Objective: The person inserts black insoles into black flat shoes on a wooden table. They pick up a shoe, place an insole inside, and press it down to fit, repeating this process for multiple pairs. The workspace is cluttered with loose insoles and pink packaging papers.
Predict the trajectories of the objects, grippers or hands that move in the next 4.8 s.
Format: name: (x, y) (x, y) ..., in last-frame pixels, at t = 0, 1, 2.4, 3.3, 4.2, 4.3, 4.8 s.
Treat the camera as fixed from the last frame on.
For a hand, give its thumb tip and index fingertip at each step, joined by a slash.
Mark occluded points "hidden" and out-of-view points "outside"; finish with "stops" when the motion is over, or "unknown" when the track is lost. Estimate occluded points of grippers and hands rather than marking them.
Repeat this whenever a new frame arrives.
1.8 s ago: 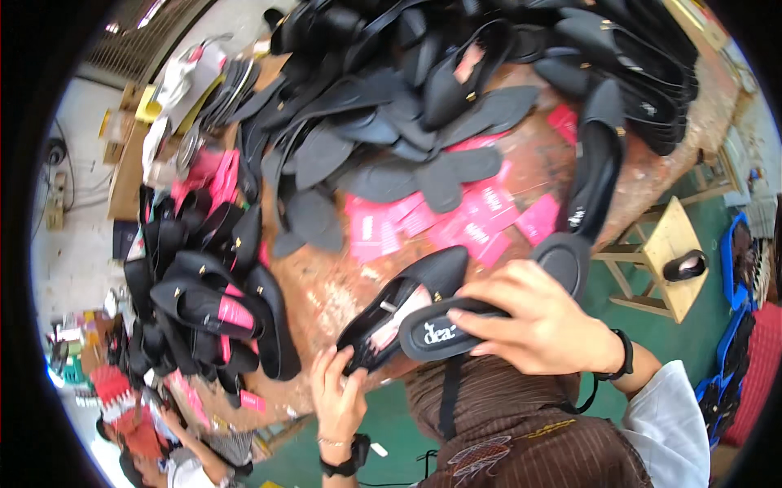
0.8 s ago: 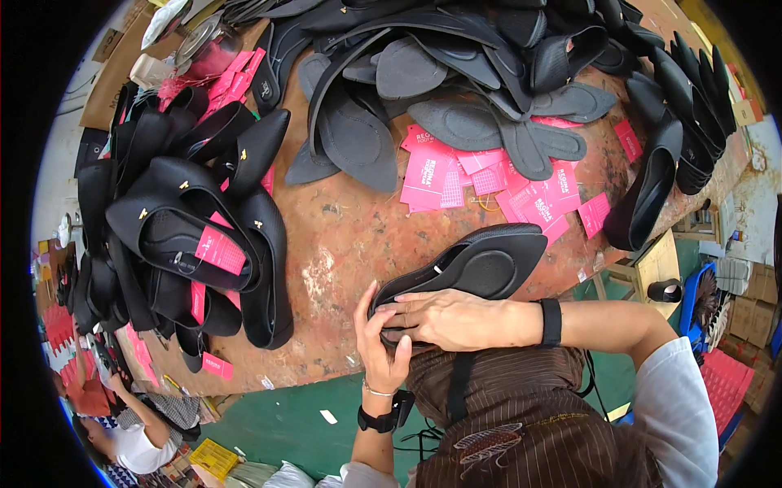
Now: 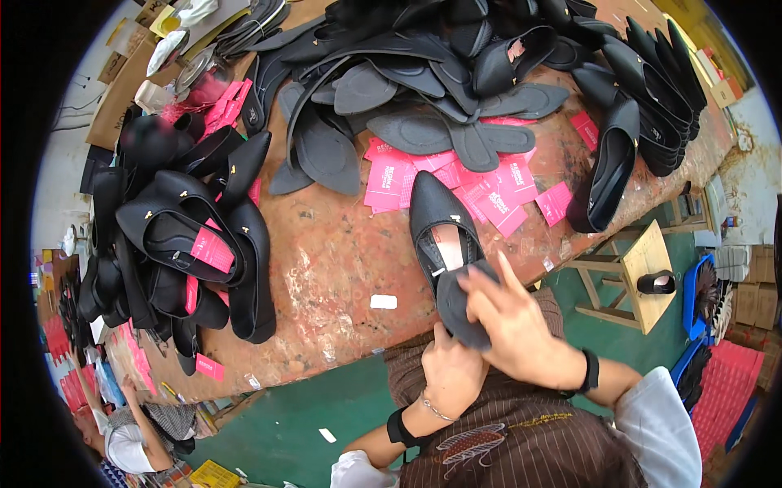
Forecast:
black pointed flat shoe: (445, 250) (449, 239) (626, 146) stops
black insole with white logo: (464, 305) (457, 249) hidden hidden hidden hidden hidden
black pointed flat shoe: (513, 60) (513, 60) (545, 78) (379, 260) (390, 276) (395, 274) (383, 272)
black insole with white logo: hidden hidden hidden (486, 35) (417, 307) (422, 300) (397, 273)
left hand: (482, 345)/(476, 329) (482, 346)/(472, 335) (530, 153)/(542, 129) (351, 327)/(346, 318) (404, 364)/(312, 329) (394, 362)/(341, 320) (382, 343)/(354, 336)
right hand: (474, 320)/(473, 307) (453, 261)/(452, 228) (638, 79)/(627, 66) outside (385, 340)/(373, 328) (388, 351)/(368, 346) (401, 314)/(381, 291)

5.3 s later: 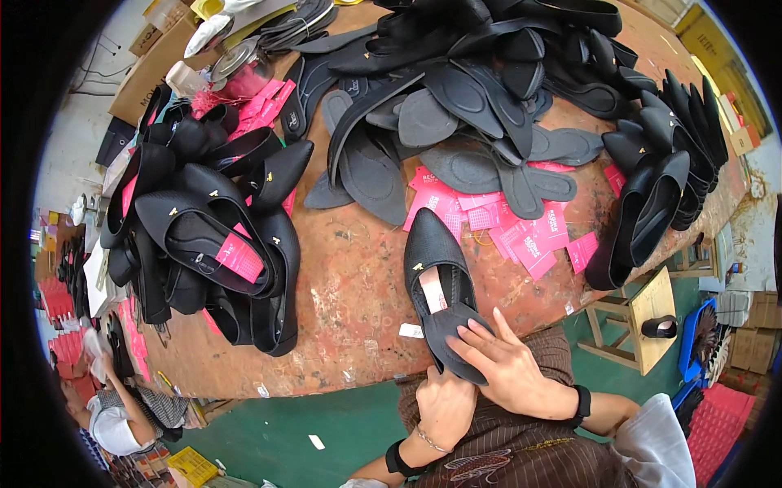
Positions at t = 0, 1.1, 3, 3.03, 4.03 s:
black pointed flat shoe: hidden hidden (393, 316) (406, 318) (434, 307)
black insole with white logo: hidden hidden (648, 173) (644, 189) (440, 331)
left hand: (468, 385)/(460, 361) (480, 372)/(467, 345) (485, 336)/(408, 284) (484, 332)/(417, 285) (403, 372)/(355, 322)
right hand: (476, 370)/(459, 344) (446, 297)/(449, 278) (660, 115)/(625, 93) (652, 133)/(617, 112) (392, 362)/(376, 345)

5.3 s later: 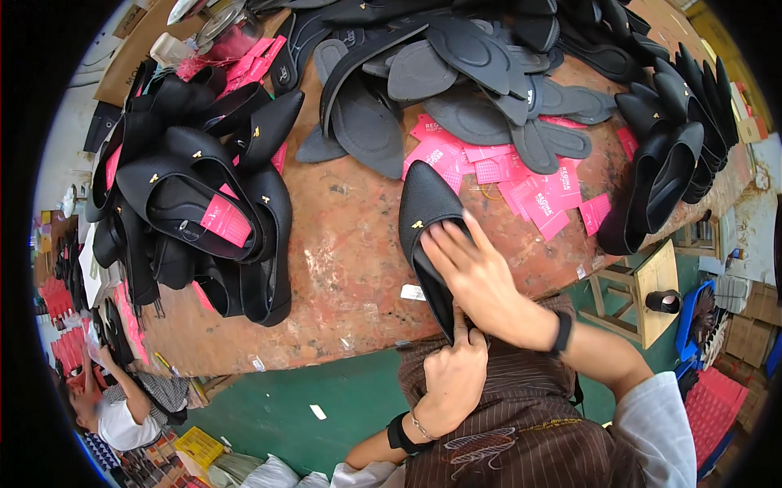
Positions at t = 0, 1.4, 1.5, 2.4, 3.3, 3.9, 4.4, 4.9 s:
black pointed flat shoe: (437, 244) (160, 247) (66, 233) hidden hidden hidden hidden hidden
black pointed flat shoe: outside outside outside outside outside outside outside (379, 35)
black insole with white logo: hidden hidden hidden (447, 36) (501, 34) (521, 49) (507, 57) (624, 97)
black insole with white logo: hidden hidden hidden outside (390, 131) stops
left hand: (480, 348)/(466, 336) (199, 404)/(157, 368) (118, 342)/(94, 315) (406, 2)/outside (380, 164)/(336, 129) (506, 83)/(463, 46) (466, 95)/(457, 98) (356, 159)/(342, 145)
right hand: (448, 280)/(434, 244) (446, 51)/(431, 32) (406, 63)/(381, 37) (464, 38)/outside (517, 49)/(517, 51) (508, 43)/(504, 72) (499, 50)/(518, 102) (642, 59)/(616, 38)

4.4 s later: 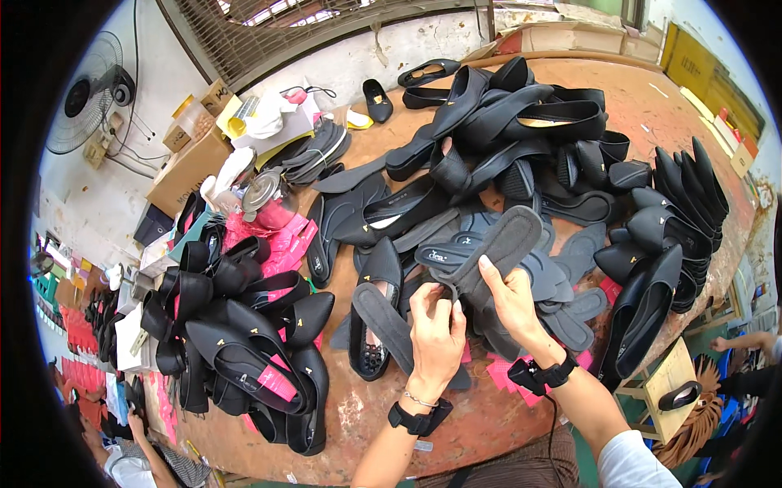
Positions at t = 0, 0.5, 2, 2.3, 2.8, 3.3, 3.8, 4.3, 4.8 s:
black pointed flat shoe: (374, 307) (375, 313) (427, 431) (425, 433) (430, 446) (470, 416) (466, 419) (467, 418) (468, 412)
black insole with white logo: (489, 262) (590, 272) (442, 448) (446, 443) (443, 440) (477, 443) (478, 425) (481, 446) (484, 445)
left hand: (456, 304)/(450, 306) (376, 355)/(365, 346) (425, 486)/(341, 468) (396, 473)/(379, 455) (449, 478)/(425, 461) outside/(485, 476) (495, 484)/(487, 467) (494, 484)/(488, 460) (499, 482)/(492, 459)
right hand: (480, 259)/(499, 299) (605, 229)/(584, 207) (409, 473)/(407, 466) (405, 479)/(392, 474) (444, 381)/(443, 361) (479, 472)/(476, 460) (478, 445)/(467, 423) (475, 417)/(470, 391) (470, 410)/(474, 402)

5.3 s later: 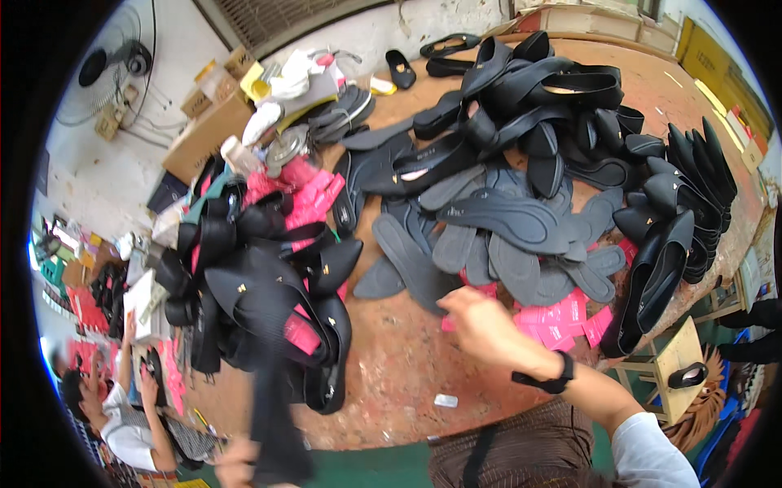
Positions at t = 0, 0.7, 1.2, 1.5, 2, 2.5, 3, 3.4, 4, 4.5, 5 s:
black pointed flat shoe: (276, 409) (177, 317) hidden hidden hidden hidden hidden hidden hidden hidden hidden
black textured flat shoe: (419, 166) (405, 185) (456, 320) (443, 395) (453, 383) (460, 390) (481, 362) (479, 364) (476, 360) (473, 358) (388, 408)
black insole with white logo: (413, 265) (525, 310) (625, 325) (509, 394) (462, 407) (464, 397) (480, 394) (487, 382) (478, 373) (480, 383) hidden
left hand: outside/(275, 458) (465, 162)/(454, 155) (433, 441)/(409, 431) (410, 445)/(401, 436) (445, 453)/(387, 422) (413, 432)/(403, 429) (508, 444)/(502, 424) (500, 448)/(489, 435) (504, 447)/(494, 427) (506, 442)/(493, 427) (387, 485)/(375, 456)
right hand: (460, 320)/(444, 302) (531, 340)/(511, 313) (640, 331)/(599, 288) (481, 429)/(466, 418) (434, 433)/(424, 425) (448, 431)/(434, 421) (493, 406)/(488, 395) (483, 409)/(469, 380) (488, 405)/(483, 366) (470, 372)/(471, 355) (484, 307)/(476, 299)

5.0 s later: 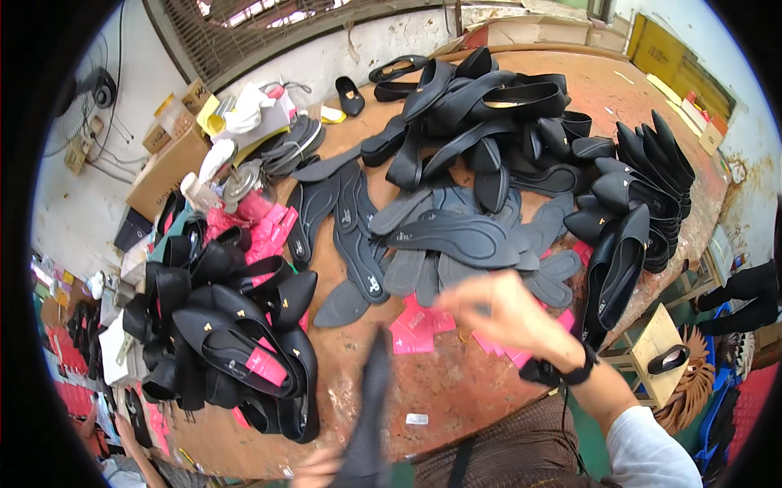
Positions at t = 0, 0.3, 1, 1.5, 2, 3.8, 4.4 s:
black textured flat shoe: (367, 421) (134, 294) hidden hidden hidden hidden hidden
black pointed flat shoe: (407, 159) (407, 159) (424, 160) (430, 406) (440, 394) (441, 371) (443, 369)
black insole with white logo: hidden hidden (608, 236) (500, 394) (450, 416) (447, 387) (451, 386)
left hand: outside/(359, 469) (133, 345)/(118, 332) (431, 160)/(412, 170) (407, 456)/(398, 450) (443, 460)/(365, 442) (490, 446)/(478, 437) (489, 447)/(476, 430)
right hand: (453, 316)/(444, 309) (438, 260)/(444, 225) (627, 217)/(594, 193) (478, 430)/(460, 413) (424, 447)/(406, 437) (447, 394)/(438, 373) (437, 377)/(440, 366)

